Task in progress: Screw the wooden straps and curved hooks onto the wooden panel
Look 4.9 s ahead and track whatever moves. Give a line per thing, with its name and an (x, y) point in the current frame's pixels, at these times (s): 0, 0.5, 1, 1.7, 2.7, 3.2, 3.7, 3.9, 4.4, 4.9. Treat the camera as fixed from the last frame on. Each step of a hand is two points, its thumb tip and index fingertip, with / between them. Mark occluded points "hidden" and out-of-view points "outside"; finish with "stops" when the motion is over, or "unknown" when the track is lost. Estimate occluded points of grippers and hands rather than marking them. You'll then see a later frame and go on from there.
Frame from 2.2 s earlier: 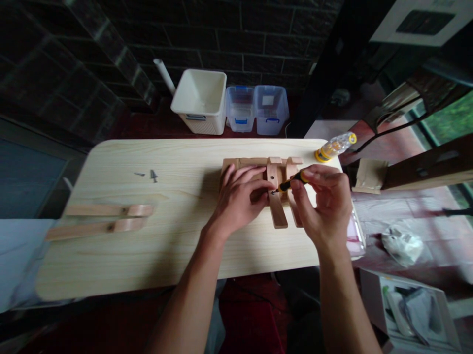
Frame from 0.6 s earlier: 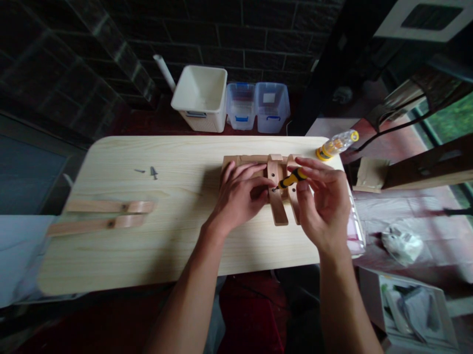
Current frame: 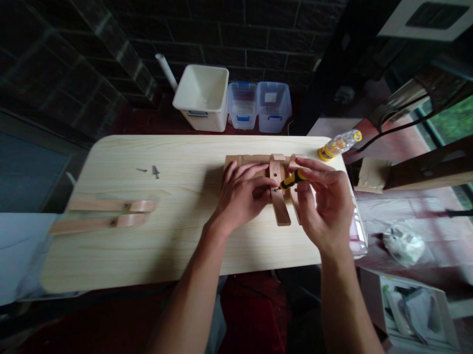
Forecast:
left hand: (267, 191)/(275, 187) (268, 191)/(275, 187) (266, 192)/(272, 179) (266, 191)/(271, 172) stops
right hand: (300, 187)/(301, 175) (304, 185)/(303, 175) (302, 182)/(312, 173) (302, 183)/(308, 174) (299, 183)/(306, 174) (295, 185)/(305, 178) (296, 186)/(303, 176) (298, 185)/(300, 175) (300, 182)/(307, 176) (298, 182)/(307, 175)

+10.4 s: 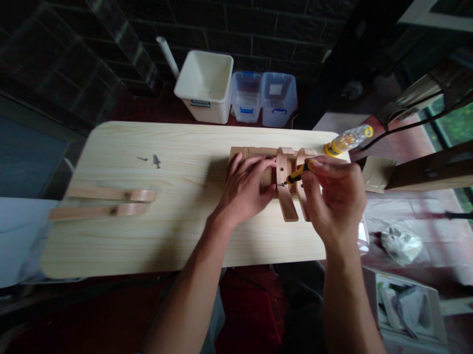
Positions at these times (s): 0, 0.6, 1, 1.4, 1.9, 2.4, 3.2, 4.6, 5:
yellow and black screwdriver: (300, 171) (304, 173) (303, 172) (304, 174) (354, 177) (334, 189) (332, 197) (372, 192) (362, 192)
left hand: (272, 186)/(278, 168) (271, 185)/(277, 168) (271, 186)/(278, 168) (271, 187)/(278, 169) (269, 179)/(279, 173) (282, 191)/(281, 177) (302, 221)/(288, 182) stops
right hand: (308, 178)/(310, 169) (311, 179)/(317, 169) (308, 179)/(315, 170) (307, 180)/(317, 173) (384, 168)/(399, 165) (350, 170)/(347, 170) (337, 172)/(331, 175) (420, 164)/(415, 157) (403, 158)/(393, 166)

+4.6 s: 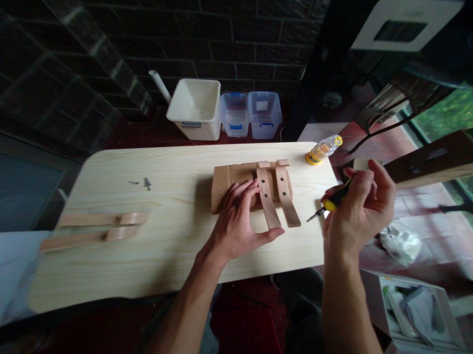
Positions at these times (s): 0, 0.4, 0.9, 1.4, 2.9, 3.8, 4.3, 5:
yellow and black screwdriver: (336, 198) (325, 198) (313, 183) (278, 182) (275, 187) (271, 189) (275, 189) (313, 177)
left hand: (283, 231)/(265, 189) (280, 231)/(264, 192) (280, 231)/(264, 193) (280, 230)/(262, 193) (279, 231)/(263, 193) (279, 231)/(262, 194) (279, 231)/(262, 190) (274, 223)/(260, 190)
right hand: (364, 171)/(366, 164) (347, 168)/(348, 173) (324, 168)/(320, 168) (281, 184)/(279, 172) (281, 188)/(274, 169) (270, 196)/(268, 182) (268, 196)/(277, 185) (336, 173)/(328, 173)

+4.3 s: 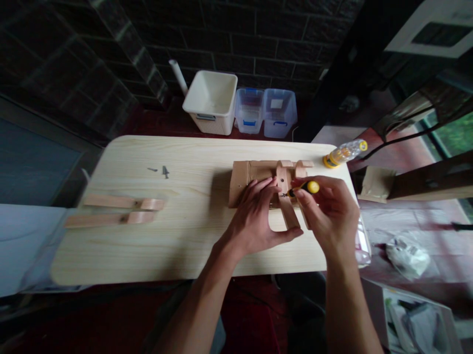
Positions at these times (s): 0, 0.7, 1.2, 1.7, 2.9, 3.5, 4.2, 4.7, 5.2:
yellow and black screwdriver: (304, 189) (340, 180) (332, 185) hidden (308, 237) (308, 232) (304, 229) (313, 231) (303, 220)
brown panel with two wooden hooks attached: (269, 183) (269, 182) (263, 186) (263, 194) (263, 230) stops
left hand: (300, 231)/(286, 188) (297, 222)/(283, 188) (253, 187)/(250, 174) (242, 178)/(235, 170) (235, 227)/(226, 219) (186, 78)/(186, 83) unknown
right hand: (296, 195)/(306, 185) (368, 178)/(356, 178) (344, 182)/(339, 185) unknown

